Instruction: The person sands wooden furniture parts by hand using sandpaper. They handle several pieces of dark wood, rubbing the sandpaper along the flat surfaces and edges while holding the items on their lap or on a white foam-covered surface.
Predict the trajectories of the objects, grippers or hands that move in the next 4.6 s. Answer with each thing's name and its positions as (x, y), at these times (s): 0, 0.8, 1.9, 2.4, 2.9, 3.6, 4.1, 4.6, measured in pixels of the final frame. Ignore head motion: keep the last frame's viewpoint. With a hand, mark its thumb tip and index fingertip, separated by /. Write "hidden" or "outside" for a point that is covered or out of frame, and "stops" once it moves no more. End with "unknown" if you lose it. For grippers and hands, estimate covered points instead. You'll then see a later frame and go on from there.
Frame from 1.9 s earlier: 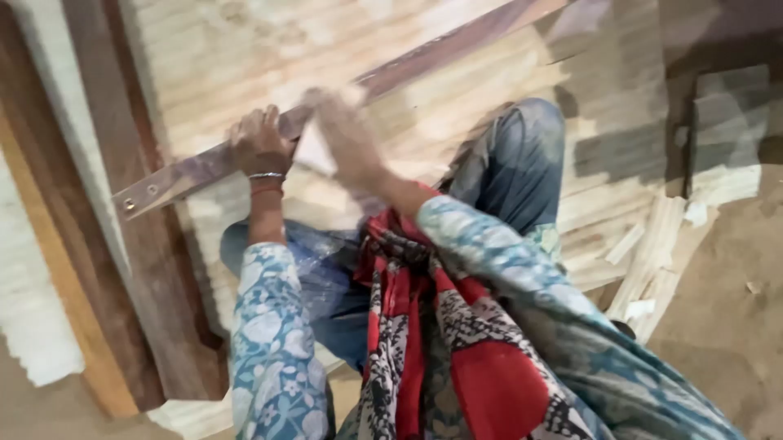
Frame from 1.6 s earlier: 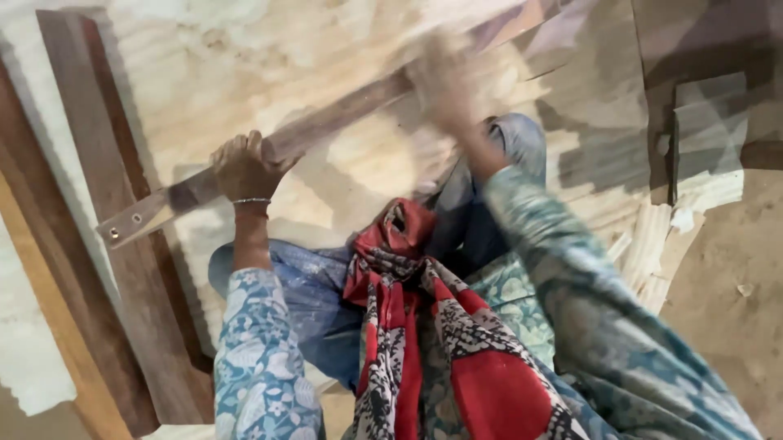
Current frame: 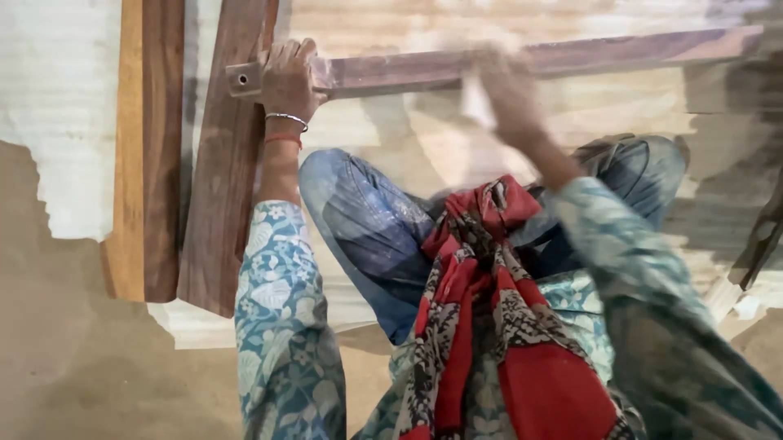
long dark wooden furniture leg: (477, 66) (463, 63) (472, 75) (495, 74) (497, 84) (484, 74) stops
pale sandpaper piece: (485, 83) (478, 80) (496, 67) (541, 30) (476, 59) (389, 98) (319, 105) (356, 123)
left hand: (326, 92)/(315, 52) (329, 95)/(308, 53) (263, 71)/(262, 71) (251, 71)/(249, 75) (250, 75)/(248, 84) (238, 92)/(267, 84) (240, 108)/(252, 97) (233, 96)/(267, 86)
right hand: (471, 115)/(482, 58) (480, 105)/(495, 47) (476, 83)/(524, 34) (517, 44)/outside (668, 6)/outside (390, 141)/(369, 99) (341, 117)/(304, 91) (370, 136)/(333, 116)

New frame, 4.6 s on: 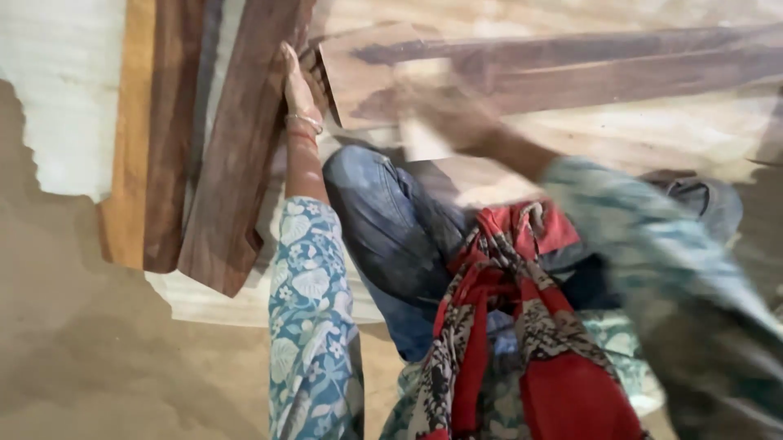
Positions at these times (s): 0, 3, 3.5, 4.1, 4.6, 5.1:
long dark wooden furniture leg: (563, 71) (603, 75) (600, 70) (602, 58) (598, 51) (589, 70)
pale sandpaper piece: (425, 108) (392, 77) (407, 89) (457, 105) (473, 94) (506, 83)
left hand: (282, 47)/(317, 40) (332, 51)/(357, 37) (335, 50)/(361, 38) (337, 30)/(354, 14) (324, 32)/(339, 16) (321, 33)/(344, 25)
right hand: (436, 125)/(402, 95) (408, 79)/(369, 35) (415, 104)/(381, 68) (451, 111)/(420, 80) (467, 104)/(443, 60) (502, 104)/(519, 42)

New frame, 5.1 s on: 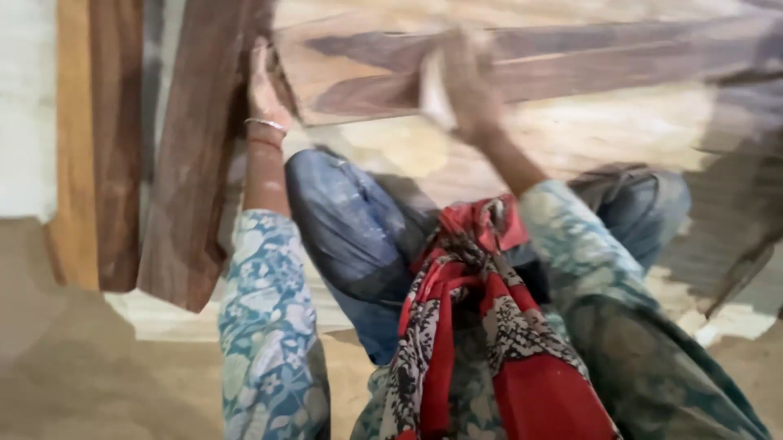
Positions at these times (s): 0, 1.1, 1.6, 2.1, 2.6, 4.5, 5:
long dark wooden furniture leg: (526, 64) (623, 41) (678, 21) (609, 42) outside outside outside
pale sandpaper piece: (443, 83) hidden hidden hidden hidden outside (558, 8)
left hand: (257, 49)/(283, 39) (565, 33)/outside (670, 30)/outside (515, 94)/(538, 19) (509, 26)/outside (469, 12)/outside (344, 10)/outside
right hand: (442, 104)/(449, 42) (694, 36)/(735, 15) (696, 35)/(711, 31) (745, 46)/(774, 29) (696, 28)/(715, 7) (579, 8)/outside (543, 11)/outside

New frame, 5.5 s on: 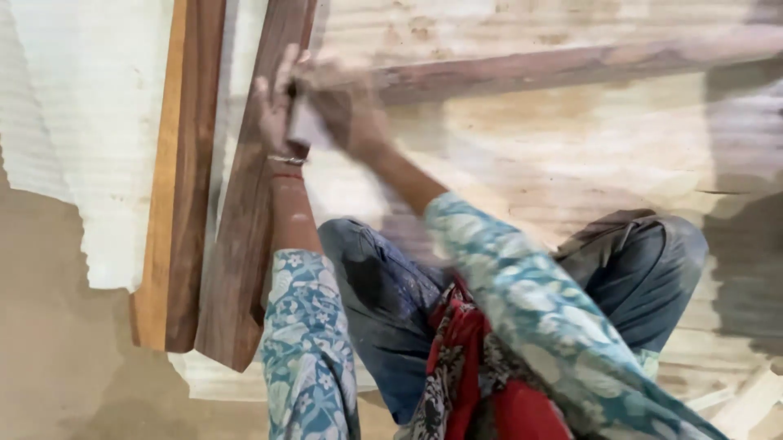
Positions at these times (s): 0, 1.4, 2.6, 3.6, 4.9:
long dark wooden furniture leg: (544, 70) (523, 121) (541, 101) (535, 101) (543, 115)
pale sandpaper piece: (313, 112) (709, 87) (440, 123) (413, 118) (399, 87)
left hand: (259, 79)/(293, 51) (277, 85)/(271, 80) (282, 111)/(264, 83) (321, 81)/(312, 87) (324, 84)/(319, 94)
right hand: (325, 107)/(302, 79) (692, 85)/(727, 49) (413, 136)/(459, 79) (418, 145)/(393, 110) (380, 90)/(399, 76)

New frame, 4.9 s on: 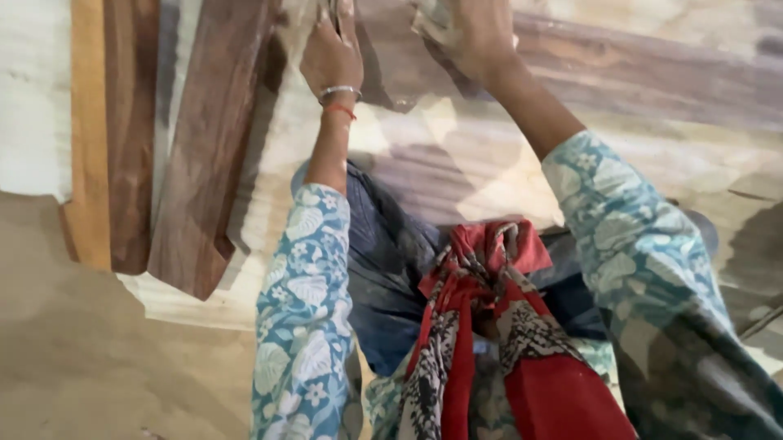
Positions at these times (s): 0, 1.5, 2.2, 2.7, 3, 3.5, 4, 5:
long dark wooden furniture leg: (593, 71) (591, 55) (576, 42) (588, 30) (610, 37) (624, 54) (600, 54) (593, 50)
pale sandpaper piece: (438, 17) (405, 39) (421, 58) (392, 70) (378, 77) (403, 60) (616, 49) outside
left hand: (345, 3)/(335, 16) outside outside (297, 20)/(341, 2) (341, 44)/(337, 8) (325, 25)/outside (355, 28)/outside (330, 3)/outside
right hand: (416, 18)/(439, 3) (402, 93)/(392, 53) (407, 105)/(409, 11) (381, 120)/(369, 51) (381, 109)/(347, 76) (373, 104)/(380, 25) (577, 39)/(659, 11) outside

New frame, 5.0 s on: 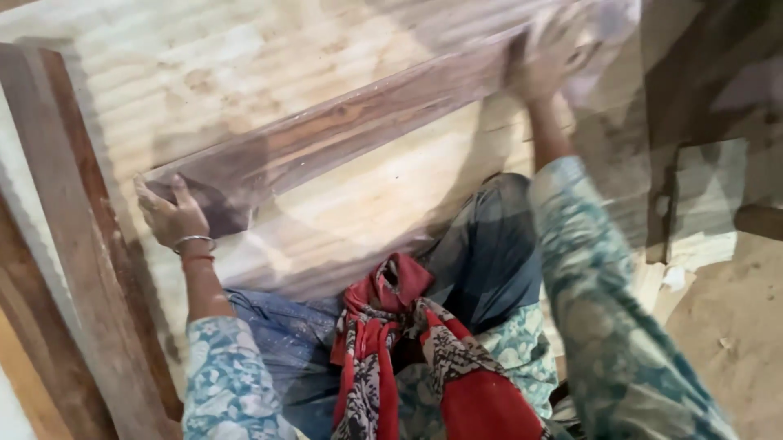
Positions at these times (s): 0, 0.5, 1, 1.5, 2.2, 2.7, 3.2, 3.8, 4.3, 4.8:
long dark wooden furniture leg: (398, 108) (418, 116) (422, 99) (472, 127) (445, 184) (422, 208) (393, 222) (397, 218) (407, 223) (434, 198)
pale sandpaper piece: (548, 37) (518, 103) (484, 178) (484, 178) (384, 247) (317, 294) (309, 309) (311, 315) (319, 303) (471, 174)
left hand: (181, 178)/(138, 181) (198, 143)/(197, 161) (152, 175)/(187, 184) (247, 251)/(272, 262) (302, 323)/(287, 313) (288, 324)/(263, 313) (283, 336)/(255, 320) (281, 338)/(260, 322) (278, 344)/(252, 332) (264, 348)/(262, 322)
right hand: (529, 27)/(573, 1) (347, 226)/(352, 183) (492, 106)/(480, 94) (491, 109)/(459, 108) (472, 146)/(453, 141) (323, 310)/(291, 282) (329, 305)/(272, 305) (329, 311)/(274, 313) (334, 304)/(292, 292) (465, 176)/(461, 163)

